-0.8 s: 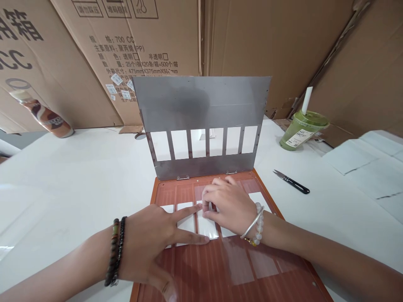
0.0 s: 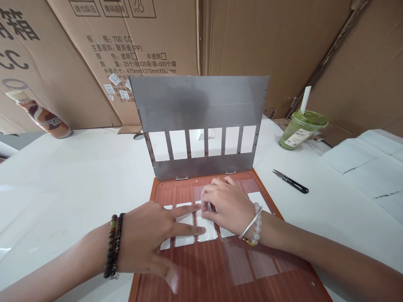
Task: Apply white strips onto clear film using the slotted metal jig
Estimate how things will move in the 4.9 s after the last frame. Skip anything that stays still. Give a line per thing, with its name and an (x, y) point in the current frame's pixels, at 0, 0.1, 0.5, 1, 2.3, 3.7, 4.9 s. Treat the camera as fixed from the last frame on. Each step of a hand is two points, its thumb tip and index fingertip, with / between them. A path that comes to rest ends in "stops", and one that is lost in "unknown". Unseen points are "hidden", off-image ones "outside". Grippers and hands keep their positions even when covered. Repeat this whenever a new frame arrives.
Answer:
left hand: (183, 297)/(205, 233) (189, 280)/(205, 227) (188, 247)/(205, 227) (187, 248)/(204, 225) (187, 252)/(201, 233) (226, 250)/(226, 219) (210, 301)/(232, 234)
right hand: (204, 209)/(207, 217) (204, 209)/(207, 217) (209, 195)/(207, 199) (211, 202)/(207, 204) (217, 224)/(222, 237) (236, 248)/(236, 230) (222, 207)/(230, 214)

